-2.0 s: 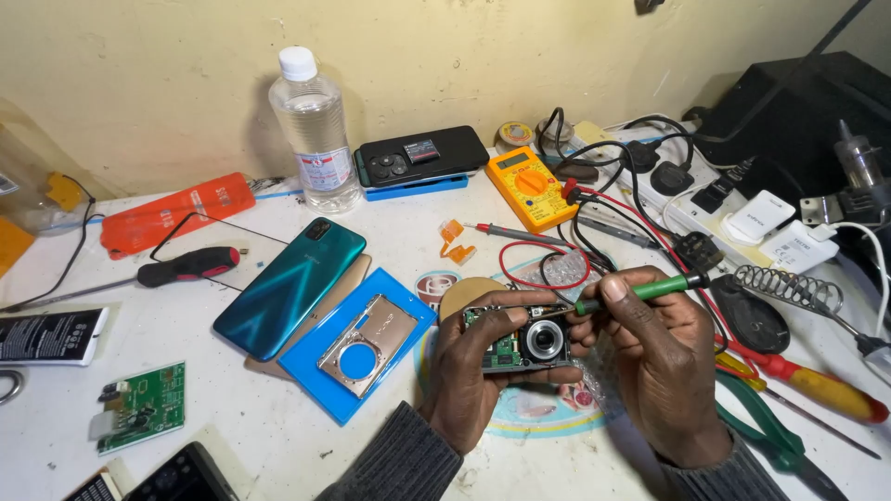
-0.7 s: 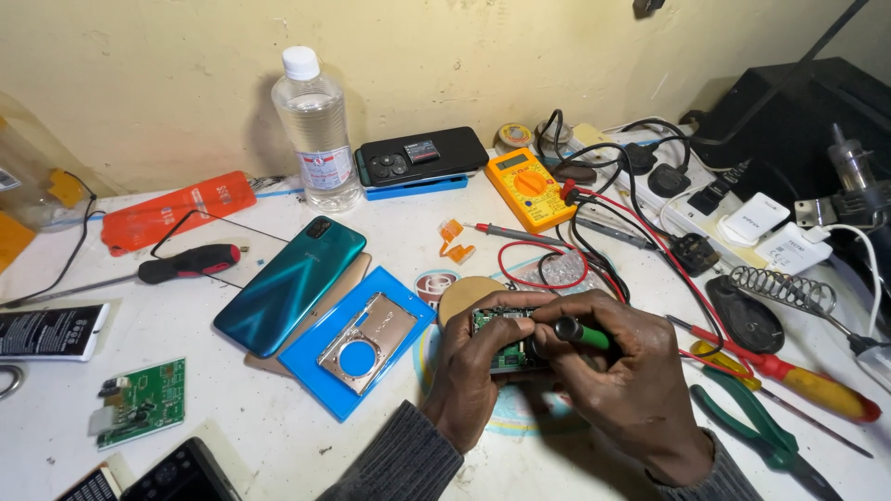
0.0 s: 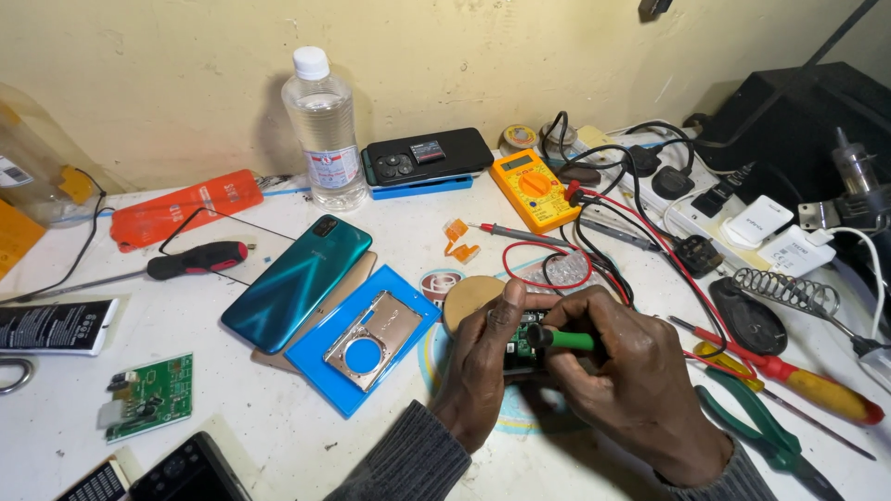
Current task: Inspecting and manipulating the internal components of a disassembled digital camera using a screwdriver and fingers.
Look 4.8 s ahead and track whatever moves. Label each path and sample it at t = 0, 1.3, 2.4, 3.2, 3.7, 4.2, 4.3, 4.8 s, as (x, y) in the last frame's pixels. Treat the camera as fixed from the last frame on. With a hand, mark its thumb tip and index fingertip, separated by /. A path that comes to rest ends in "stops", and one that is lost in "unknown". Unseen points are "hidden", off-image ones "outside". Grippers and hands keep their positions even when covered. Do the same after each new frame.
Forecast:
disassembled digital camera body: (521, 345) (614, 444) (634, 453) (630, 455) (607, 450) (505, 331) (510, 329) (508, 324)
green precision screwdriver: (561, 338) (601, 284) (399, 287) (392, 285) (460, 219) (661, 251) (668, 245) (670, 294)
left hand: (511, 283)/(569, 301) (643, 429)/(666, 417) (633, 460)/(666, 463) (619, 450)/(680, 424) (637, 475)/(687, 478) (448, 264)/(552, 285) (452, 266)/(548, 282) (449, 263)/(544, 274)
right hand: (565, 350)/(560, 329) (568, 301)/(581, 305) (391, 304)/(408, 305) (413, 304)/(409, 295) (440, 237)/(440, 244) (690, 212)/(629, 246) (643, 242)/(631, 239) (631, 285)/(636, 286)

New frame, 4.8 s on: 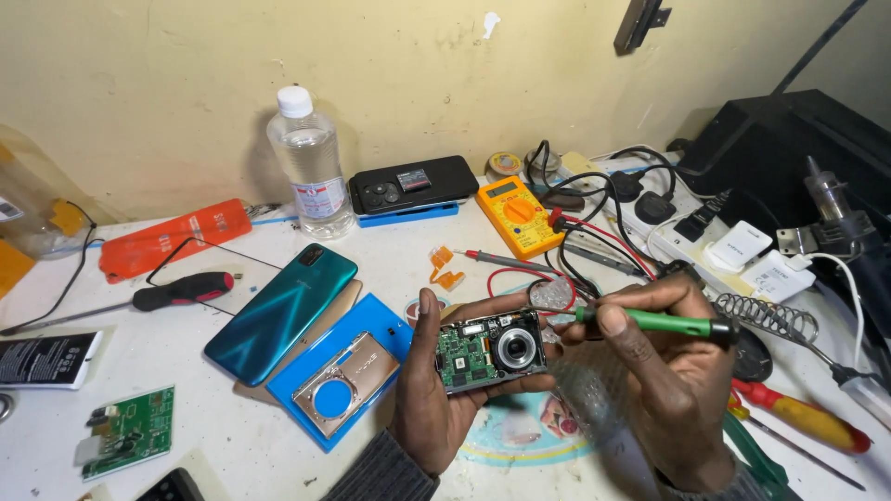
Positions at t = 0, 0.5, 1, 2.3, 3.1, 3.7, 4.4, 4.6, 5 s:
green precision screwdriver: (645, 321) (597, 359) (587, 359) (592, 336) (573, 333) (579, 328) (576, 348) stops
left hand: (431, 292)/(527, 299) (443, 300)/(515, 295) (444, 299)/(517, 292) (463, 307)/(527, 295) (466, 307)/(527, 293) (459, 305)/(526, 294) (463, 309)/(526, 294) (462, 308)/(526, 294) (455, 305)/(522, 297)
right hand: (607, 313)/(613, 313) (562, 353)/(564, 338) (557, 352)/(558, 335) (578, 340)/(581, 331) (589, 332)/(581, 331) (564, 347)/(584, 311) (565, 360)/(572, 335) stops

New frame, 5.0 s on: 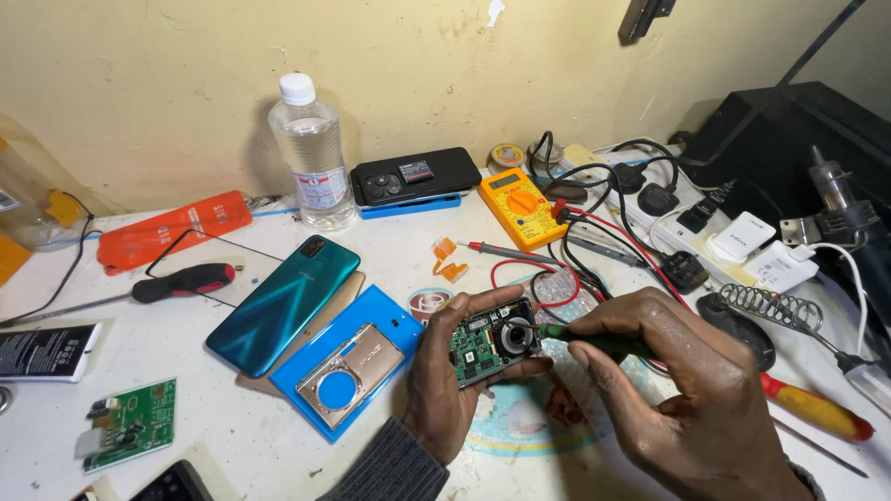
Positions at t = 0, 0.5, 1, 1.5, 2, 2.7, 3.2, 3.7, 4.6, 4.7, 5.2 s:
disassembled digital camera body: (494, 342) (491, 341) (530, 387) (576, 459) (575, 462) (571, 466) (568, 467) (576, 465) (478, 333) (482, 335) (547, 407)
green precision screwdriver: (585, 337) (601, 331) (601, 300) (495, 330) (490, 318) (520, 317) (515, 309) (513, 308) (599, 279) (601, 277) (554, 298)
left hand: (460, 296)/(526, 288) (451, 292)/(523, 290) (500, 337)/(577, 343) (570, 441)/(587, 406) (576, 447)/(592, 410) (589, 474)/(627, 451) (591, 468)/(630, 449) (591, 462)/(627, 441) (434, 283)/(508, 278) (438, 282)/(513, 281) (529, 345)/(601, 361)
right hand: (578, 346)/(580, 328) (585, 339)/(588, 318) (591, 307)/(597, 291) (493, 339)/(499, 328) (502, 322)/(483, 306) (536, 331)/(506, 315) (545, 343)/(482, 314) (540, 343)/(479, 315) (594, 295)/(594, 255) (598, 291)/(598, 256) (534, 384)/(536, 306)

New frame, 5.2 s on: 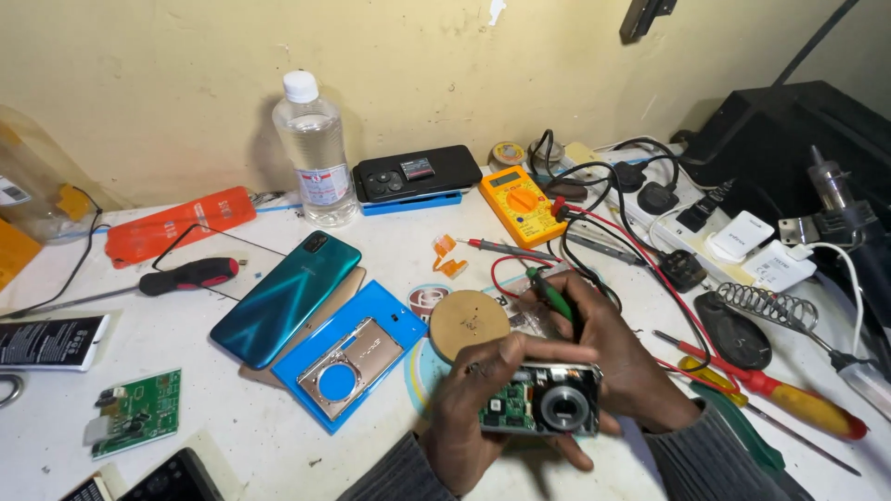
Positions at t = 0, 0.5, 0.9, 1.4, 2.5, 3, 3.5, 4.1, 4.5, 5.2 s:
disassembled digital camera body: (540, 399) (575, 440) (490, 349) (474, 327) stops
green precision screwdriver: (550, 294) (523, 305) (538, 298) (577, 315) (585, 368) (587, 372) (597, 374) (587, 383) (583, 381) (596, 360)
round container with tan lid: (468, 324) (468, 320) (456, 292) (453, 280) stops
left hand: (523, 339)/(594, 355) (565, 357)/(626, 396) (445, 285)/(531, 299) (418, 271)/(504, 275) (418, 270)/(506, 270) (414, 272)/(503, 270) (419, 269)/(507, 270) (416, 270)/(504, 267) stops
right hand: (529, 377)/(533, 302) (501, 354)/(528, 318) (538, 339)/(534, 310) (567, 327)/(567, 302) (570, 356)/(577, 342) (573, 355)/(579, 350) (576, 353)/(581, 350) (567, 367)/(571, 360) (561, 362)/(565, 354) (570, 352)/(591, 334)

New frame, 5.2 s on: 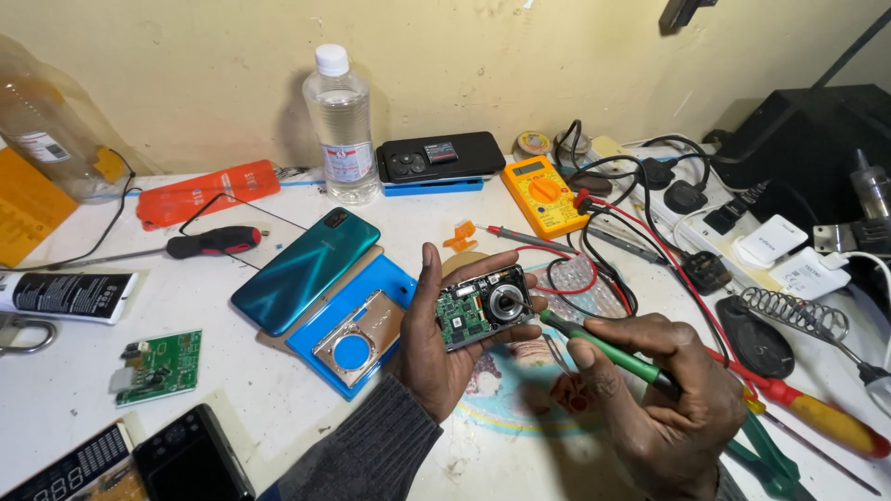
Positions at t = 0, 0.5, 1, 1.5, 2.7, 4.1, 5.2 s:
green precision screwdriver: (607, 351) (624, 358) (615, 356) (635, 341) (608, 378) (553, 361) (626, 361)
left hand: (427, 249)/(518, 255) (436, 249)/(526, 259) (437, 249)/(529, 262) (445, 251)/(534, 266) (435, 251)/(528, 266) (436, 251)/(526, 262) (432, 248)/(520, 257)
right hand: (582, 341)/(604, 325) (600, 340)/(622, 337) (584, 338)/(609, 332) (610, 320)/(635, 314) (590, 366)/(594, 352) (544, 377)/(516, 334) (606, 341)/(619, 339)

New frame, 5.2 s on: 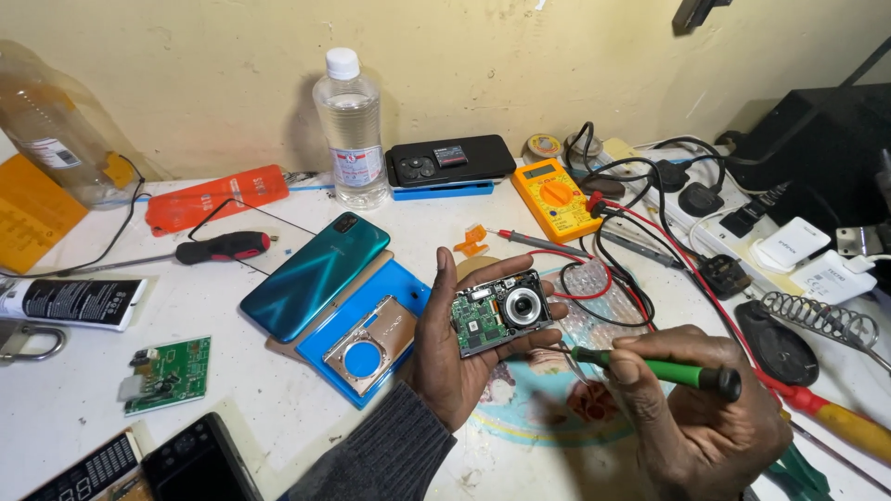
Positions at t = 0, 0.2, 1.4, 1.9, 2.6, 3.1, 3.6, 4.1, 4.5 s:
green precision screwdriver: (646, 369) (640, 372) (606, 390) (625, 369) (668, 322) (649, 352) (630, 338) (664, 327) (670, 341)
left hand: (442, 253)/(532, 261) (444, 253)/(533, 261) (449, 254)/(544, 270) (457, 254)/(550, 275) (458, 257)/(551, 283) (483, 276)/(547, 283) (480, 280)/(541, 280) (474, 274)/(533, 274) (439, 253)/(529, 254)
right hand: (625, 349)/(638, 346) (612, 351)/(633, 347) (577, 370)/(587, 354) (605, 349)/(614, 337) (651, 311)/(648, 303) (635, 349)/(615, 359) (631, 326)/(600, 333) (666, 316)/(638, 322) (644, 326)/(649, 316)

